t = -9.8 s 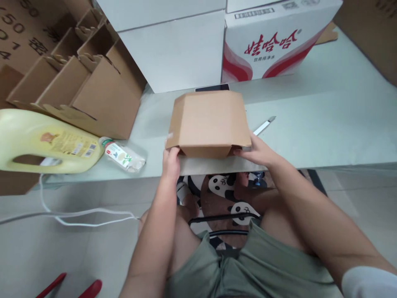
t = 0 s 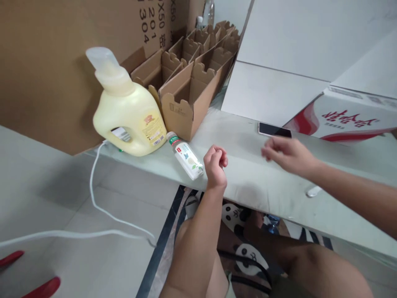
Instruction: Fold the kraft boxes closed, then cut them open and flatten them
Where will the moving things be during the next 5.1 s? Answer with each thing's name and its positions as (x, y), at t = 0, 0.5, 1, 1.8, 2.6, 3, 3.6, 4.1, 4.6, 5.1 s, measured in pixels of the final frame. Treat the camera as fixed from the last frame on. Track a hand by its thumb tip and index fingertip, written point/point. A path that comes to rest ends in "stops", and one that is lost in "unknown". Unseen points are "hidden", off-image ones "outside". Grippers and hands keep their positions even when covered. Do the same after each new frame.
kraft cardboard box: (188, 99) (197, 109) (306, 171) (294, 170) (262, 155) (282, 141) (316, 161) (300, 163) (302, 165) (308, 164)
white utility knife: (315, 191) (315, 191) (315, 191) (315, 191) (315, 191) (315, 191) (315, 191) (356, 184) outside (386, 193)
left hand: (221, 150)/(224, 155) (210, 151)/(215, 162) (255, 159)/(263, 144) (283, 161)/(273, 156) (242, 147)/(243, 142) (257, 150)/(254, 153) (280, 165)/(264, 151) (303, 181)/(313, 167) (308, 185)/(316, 169) (321, 185)/(321, 169)
right hand: (255, 154)/(264, 160) (214, 114)/(211, 113) unknown

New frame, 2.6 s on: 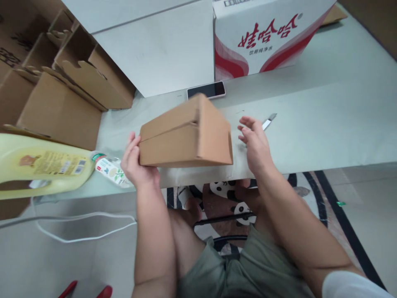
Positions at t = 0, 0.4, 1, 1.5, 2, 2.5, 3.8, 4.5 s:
kraft cardboard box: (186, 135) (176, 117) (205, 127) (196, 135) (197, 137) (205, 133) (197, 136) (195, 127)
white utility knife: (268, 123) (268, 123) (268, 123) (261, 130) (260, 118) (235, 149) (279, 112) (244, 121)
left hand: (134, 147)/(137, 139) (155, 140)/(170, 139) (186, 145)/(176, 133) (186, 161)/(196, 138) (191, 163)/(198, 140) (209, 155)/(211, 135) (193, 164)/(187, 152) (160, 164)/(174, 145)
right hand: (240, 127)/(235, 119) (212, 157)/(210, 115) (227, 145)/(216, 139) (248, 134)/(253, 125) (254, 127)/(259, 124) (237, 157)/(221, 150) (272, 130)/(267, 110) (232, 136)/(228, 138)

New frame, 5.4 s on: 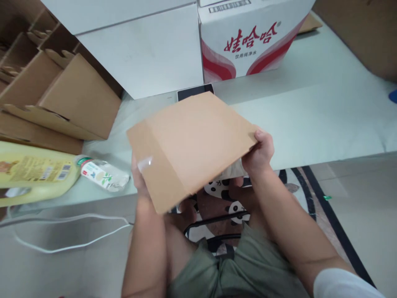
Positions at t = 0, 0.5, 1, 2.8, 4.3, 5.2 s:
kraft cardboard box: (189, 149) (186, 165) (201, 135) hidden hidden hidden
kraft cardboard box: (68, 98) (68, 98) (68, 98) (68, 98) (104, 138) (156, 146)
right hand: (255, 130)/(248, 140) (249, 123)/(250, 140) (234, 127)/(227, 125) unknown

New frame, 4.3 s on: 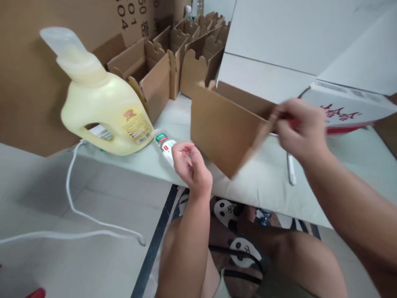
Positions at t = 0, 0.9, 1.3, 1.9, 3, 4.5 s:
kraft cardboard box: (233, 128) (324, 161) (319, 166) (321, 167) (310, 167) (301, 158)
left hand: (195, 147)/(198, 145) (276, 164)/(258, 151) (258, 161)/(258, 166) (259, 162)/(248, 175) (260, 159)/(249, 144) (262, 168)/(251, 170)
right hand: (277, 124)/(269, 124) (342, 184)/(340, 166) (345, 189)/(332, 167) (338, 193)/(338, 166) (331, 186)/(340, 161) (323, 185)/(312, 175)

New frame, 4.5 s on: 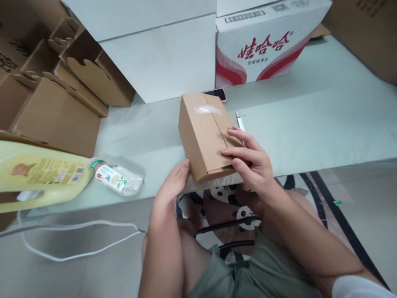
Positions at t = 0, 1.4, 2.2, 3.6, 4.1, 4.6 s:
kraft cardboard box: (208, 137) (204, 161) (202, 160) (206, 160) (197, 157) (195, 147)
white utility knife: (240, 123) (231, 168) (215, 168) (227, 179) (255, 136) (245, 128)
left hand: (191, 158)/(193, 160) (188, 157)/(192, 146) (188, 156)/(192, 145) (187, 156)/(192, 144) (171, 153)/(173, 143) (134, 164)/(164, 146)
right hand: (231, 158)/(218, 152) (231, 177)/(223, 161) (219, 176)/(213, 171) (232, 180)/(226, 182) (247, 148)/(245, 137) (253, 146)/(233, 143)

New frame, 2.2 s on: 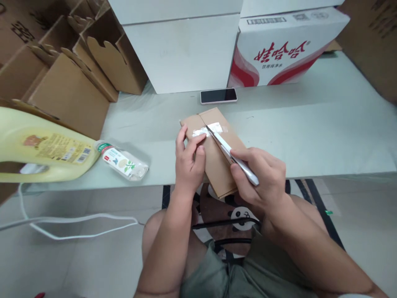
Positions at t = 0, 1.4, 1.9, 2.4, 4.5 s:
kraft cardboard box: (214, 151) (217, 152) (208, 149) (209, 138) (222, 172)
white utility knife: (233, 156) (246, 165) (267, 134) (260, 124) (260, 124)
left hand: (202, 146)/(204, 137) (201, 146)/(205, 136) (185, 141)/(186, 133) (152, 145)/(177, 134) (169, 143)/(170, 141)
right hand: (233, 165)/(228, 160) (245, 170)/(240, 171) (256, 145)/(256, 135) (265, 143)/(242, 140) (275, 147)/(268, 155)

